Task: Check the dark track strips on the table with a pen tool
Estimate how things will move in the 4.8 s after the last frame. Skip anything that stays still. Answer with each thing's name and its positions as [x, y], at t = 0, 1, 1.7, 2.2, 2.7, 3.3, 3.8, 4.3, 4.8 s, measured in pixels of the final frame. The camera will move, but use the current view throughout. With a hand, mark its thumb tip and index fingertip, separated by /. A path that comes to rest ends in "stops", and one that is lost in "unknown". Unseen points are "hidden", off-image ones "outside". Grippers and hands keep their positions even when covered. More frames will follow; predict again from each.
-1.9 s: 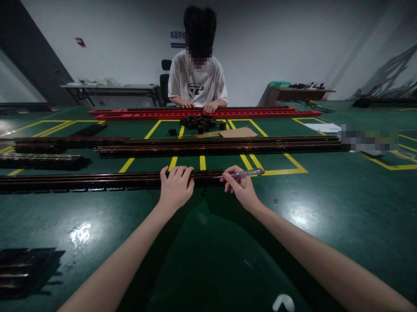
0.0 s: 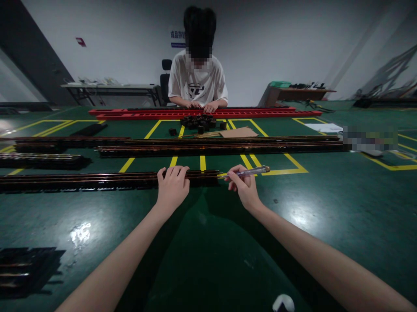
clear-handled pen tool: [248, 172] [215, 181] [217, 178] [219, 180] [216, 179] [217, 181] [223, 176] [217, 181] [222, 181]
long dark track strip with copper rails: [53, 182] [43, 183] [54, 183] [59, 183] [69, 184] [83, 183] [100, 182] [105, 181] [122, 181]
left hand: [185, 177]/[189, 169] [189, 177]/[189, 172] [192, 179]/[194, 168] [192, 178]/[193, 168] [194, 178]/[192, 167] [192, 177]/[193, 169] stops
right hand: [228, 171]/[229, 175] [208, 179]/[212, 177] [219, 179]/[216, 173] [220, 180]/[217, 176] [219, 179]/[215, 173] [221, 183]/[215, 175] [228, 182]/[221, 172] [222, 181]/[216, 176] [224, 180]/[218, 176]

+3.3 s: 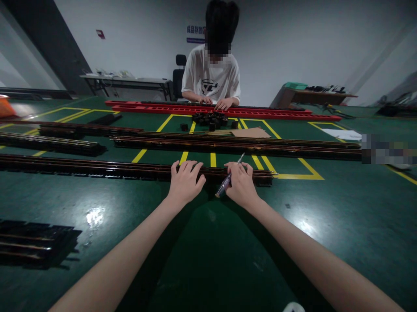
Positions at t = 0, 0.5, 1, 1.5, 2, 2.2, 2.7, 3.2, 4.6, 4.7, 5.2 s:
long dark track strip with copper rails: [101, 169] [116, 170] [121, 170] [136, 171] [142, 171] [150, 172] [151, 171] [165, 172] [197, 175] stops
right hand: [232, 183]/[226, 174] [239, 182]/[232, 171] [232, 180]/[227, 175] [235, 180]/[229, 175] [236, 179]/[228, 173] [238, 182]/[232, 173] [230, 180]/[227, 171] [232, 181]/[228, 174] [238, 178]/[229, 171] [239, 178]/[230, 171] [234, 180]/[229, 171]

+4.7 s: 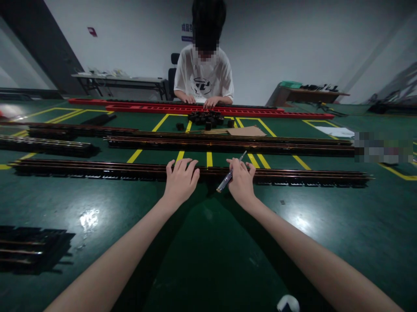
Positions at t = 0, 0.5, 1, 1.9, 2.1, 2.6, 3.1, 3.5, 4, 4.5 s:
long dark track strip with copper rails: [194, 173] [195, 174] [213, 174] [228, 175] [228, 175] [245, 176] [248, 177] [260, 177] [266, 176] [271, 177]
right hand: [235, 176]/[226, 169] [231, 178]/[225, 170] [230, 178]/[228, 172] [229, 179]/[225, 172] [227, 177]/[223, 170] [232, 179]/[227, 172] [230, 178]/[222, 168] [229, 178]/[226, 173] [229, 180]/[223, 174] [224, 178]/[223, 175]

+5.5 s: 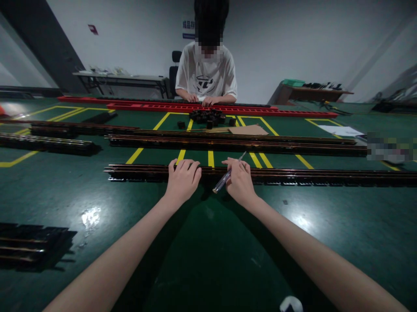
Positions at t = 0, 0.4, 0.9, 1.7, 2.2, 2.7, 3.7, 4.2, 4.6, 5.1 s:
clear-handled pen tool: [227, 176] [225, 176] [228, 175] [224, 178] [222, 178] [222, 177] [225, 181] [225, 180] [215, 177] [155, 153]
long dark track strip with copper rails: [289, 177] [290, 177] [304, 177] [308, 176] [302, 176] stops
left hand: [200, 169]/[201, 166] [200, 168]/[201, 167] [200, 168]/[201, 165] [201, 169]/[201, 166] [201, 169]/[200, 166] [200, 169]/[199, 167] [124, 163]/[127, 163] [125, 164]/[131, 163] [122, 165]/[130, 164] [118, 164]/[125, 162]
right hand: [231, 179]/[223, 170] [220, 176]/[222, 170] [231, 179]/[225, 170] [213, 176]/[221, 169] [213, 176]/[221, 170] [212, 176]/[222, 171] [219, 177]/[223, 175] [218, 176]/[222, 174] [210, 170]/[209, 168] [139, 144]/[137, 155]

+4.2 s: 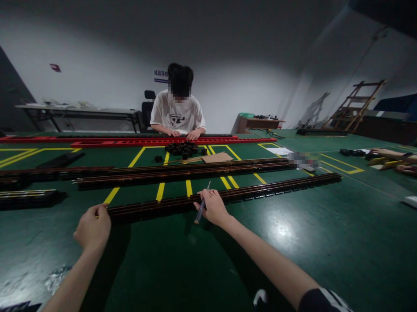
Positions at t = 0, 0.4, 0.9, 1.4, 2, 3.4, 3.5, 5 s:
clear-handled pen tool: [202, 205] [194, 204] [138, 193] [133, 206] [143, 200] [125, 209] [125, 209] [134, 203]
long dark track strip with copper rails: [254, 192] [254, 192] [255, 191] [245, 192] stops
left hand: [100, 208]/[106, 206] [97, 210]/[105, 207] [92, 210]/[99, 206] [91, 207]/[99, 204] [89, 209]/[100, 205] [86, 210]/[98, 205] [86, 210]/[98, 205] [90, 210]/[102, 205]
right hand: [196, 202]/[199, 200] [189, 199]/[188, 197] [122, 187]/[119, 197] [114, 203]/[118, 206] [125, 197]/[126, 205] [108, 209]/[107, 214] [108, 209]/[108, 214] [117, 203]/[116, 210]

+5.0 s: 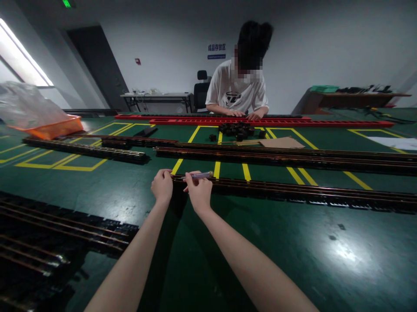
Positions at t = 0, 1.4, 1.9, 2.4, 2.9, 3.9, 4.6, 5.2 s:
clear-handled pen tool: [198, 176] [214, 176] [214, 177] [217, 175] [226, 177] [235, 178] [234, 179] [241, 178]
long dark track strip with copper rails: [335, 196] [339, 199] [340, 198] [339, 198] [341, 196] stops
left hand: [165, 173]/[172, 171] [179, 173]/[184, 174] [179, 172]/[183, 174] [178, 173]/[183, 173] [179, 173]/[183, 172] [200, 179]/[201, 177] stops
right hand: [186, 173]/[184, 178] [199, 173]/[200, 178] [199, 173]/[199, 178] [201, 173]/[201, 178] [209, 175]/[209, 180] [218, 175]/[217, 180] [217, 176]/[216, 181] [222, 176]/[222, 179]

